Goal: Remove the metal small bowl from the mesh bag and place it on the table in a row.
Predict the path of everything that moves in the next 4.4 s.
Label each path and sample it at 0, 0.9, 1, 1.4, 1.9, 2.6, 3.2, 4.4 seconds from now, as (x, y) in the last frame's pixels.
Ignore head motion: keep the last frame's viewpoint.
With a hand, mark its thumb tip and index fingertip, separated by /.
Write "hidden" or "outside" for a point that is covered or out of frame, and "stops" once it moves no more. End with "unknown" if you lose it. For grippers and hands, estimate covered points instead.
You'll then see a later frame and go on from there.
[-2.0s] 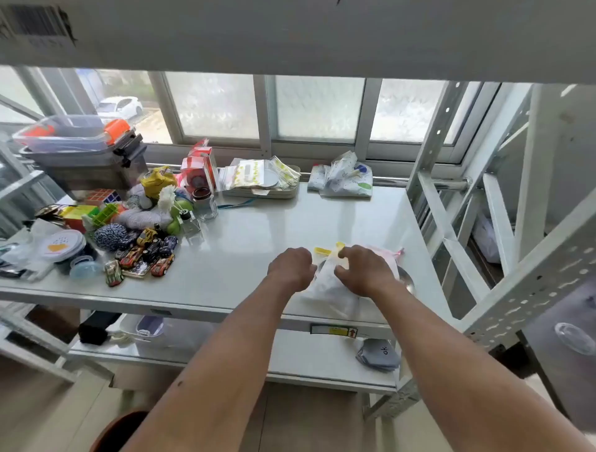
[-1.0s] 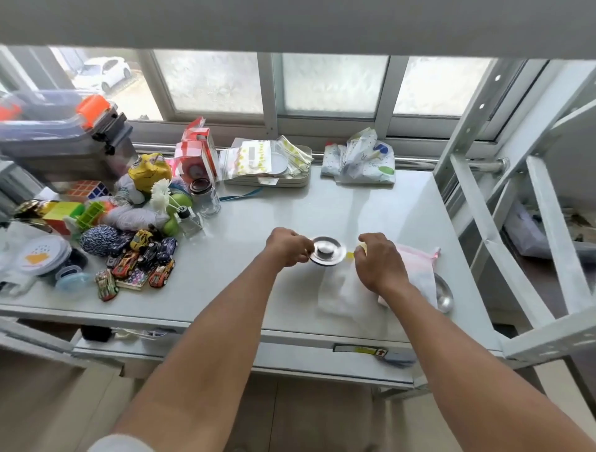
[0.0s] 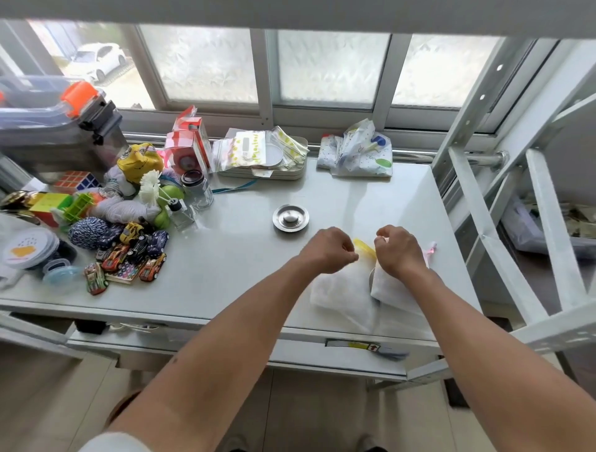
medium metal bowl: hidden (338, 248) (318, 244) (282, 255) (287, 256) stops
larger metal bowl: (437, 289) (437, 289) (437, 289) (437, 289) (437, 289) (437, 289) (433, 256) (282, 299)
mesh bag with yellow trim: (355, 284) (372, 291) (368, 289) (361, 287) (361, 278) stops
left hand: (355, 255)/(352, 258) (320, 248)/(317, 244) (300, 245)/(297, 240) (270, 253)/(268, 248) (276, 238)/(270, 235) (371, 272)/(368, 257) (373, 278)/(370, 271) (277, 250)/(267, 255)
right hand: (380, 239)/(377, 236) (390, 241)/(396, 234) (389, 240)/(394, 233) (386, 242)/(392, 237) (400, 241)/(403, 236) (429, 271)/(422, 272) (443, 243)/(456, 228) (299, 284)/(303, 277)

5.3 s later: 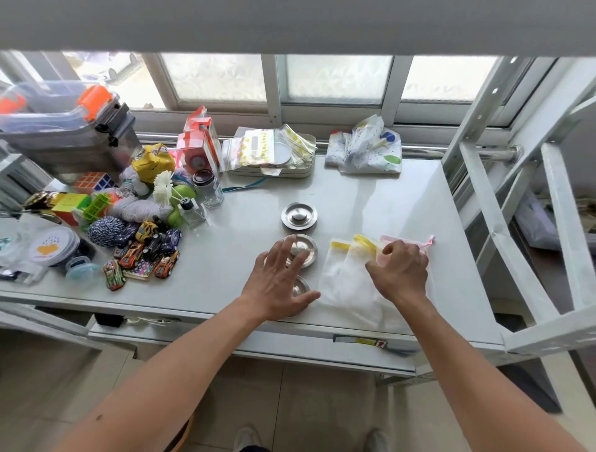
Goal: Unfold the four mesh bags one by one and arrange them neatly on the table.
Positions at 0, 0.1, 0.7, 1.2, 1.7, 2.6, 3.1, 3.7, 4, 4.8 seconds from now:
small mesh bag with yellow trim: (337, 273) (337, 273) (337, 273) (360, 253) (367, 218) (361, 213) (351, 211) stops
mesh bag with yellow trim: (358, 278) (358, 278) (358, 278) (380, 262) (392, 219) (407, 217) stops
mesh bag with orange trim: (416, 290) (416, 290) (416, 290) (416, 290) (416, 290) (416, 290) (416, 290) (416, 290) (416, 290) (446, 295)
mesh bag with pink trim: (404, 278) (404, 278) (431, 280) (461, 266) (461, 266) (461, 266) (461, 266) (461, 266) (461, 266) (442, 286)
left hand: (317, 293)/(306, 251) (321, 289)/(310, 251) (362, 280)/(351, 252) (351, 297)/(344, 251) (354, 245)/(341, 240) (342, 238)/(347, 237) (333, 240)/(344, 237) (344, 235)/(349, 230) (344, 238)/(349, 230) (399, 267)/(400, 266)
right hand: (371, 263)/(386, 254) (368, 266)/(388, 254) (417, 283)/(426, 273) (402, 240)/(401, 239) (388, 225)/(403, 205) (407, 240)/(404, 240) (402, 240)/(399, 244) (399, 245)/(398, 240) (436, 234)/(436, 222) (425, 261)/(427, 248)

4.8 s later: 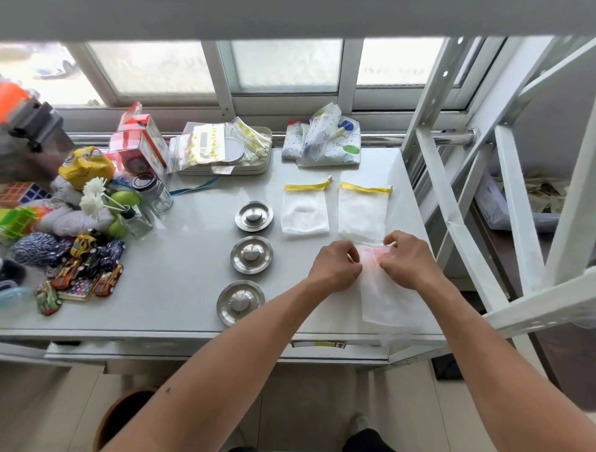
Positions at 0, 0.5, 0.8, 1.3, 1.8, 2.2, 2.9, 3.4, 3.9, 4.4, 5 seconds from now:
mesh bag with orange trim: (391, 296) (304, 286) stops
mesh bag with pink trim: (388, 286) (359, 285) (364, 288) (367, 289) (377, 288) (376, 289) (376, 289) (375, 287) (370, 286) stops
left hand: (356, 264)/(356, 263) (278, 257)/(290, 249) (327, 289)/(325, 267) (335, 280)/(329, 249) (359, 313)/(362, 288) (333, 279)/(321, 248) (328, 282)/(314, 255) (323, 281)/(311, 256) (341, 310)/(334, 273) (341, 312)/(334, 281) (331, 316)/(321, 280)
right hand: (381, 256)/(385, 241) (388, 260)/(377, 248) (379, 256)/(371, 245) (392, 259)/(388, 242) (396, 257)/(386, 243) (369, 240)/(378, 224) (368, 237)/(364, 224) (380, 266)/(397, 246) (377, 261)/(391, 251) (386, 278)/(396, 277) (385, 283)/(394, 290)

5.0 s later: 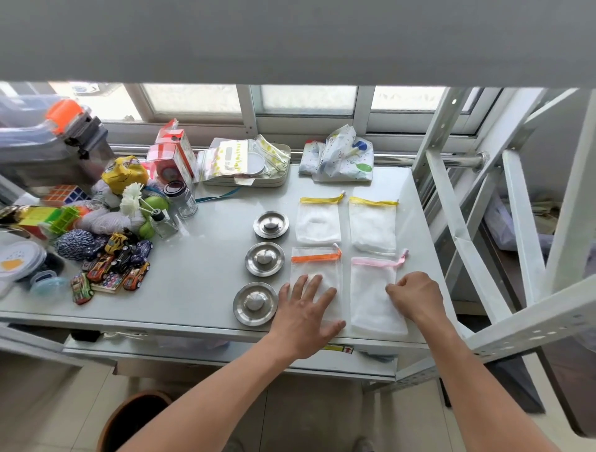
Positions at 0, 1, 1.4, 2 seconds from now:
left hand: (341, 320)/(332, 286) (306, 287)/(289, 264) (285, 295)/(262, 276) (295, 285)/(267, 265)
right hand: (393, 292)/(402, 299) (359, 249)/(366, 240) (367, 262)/(374, 250) (369, 270)/(380, 259)

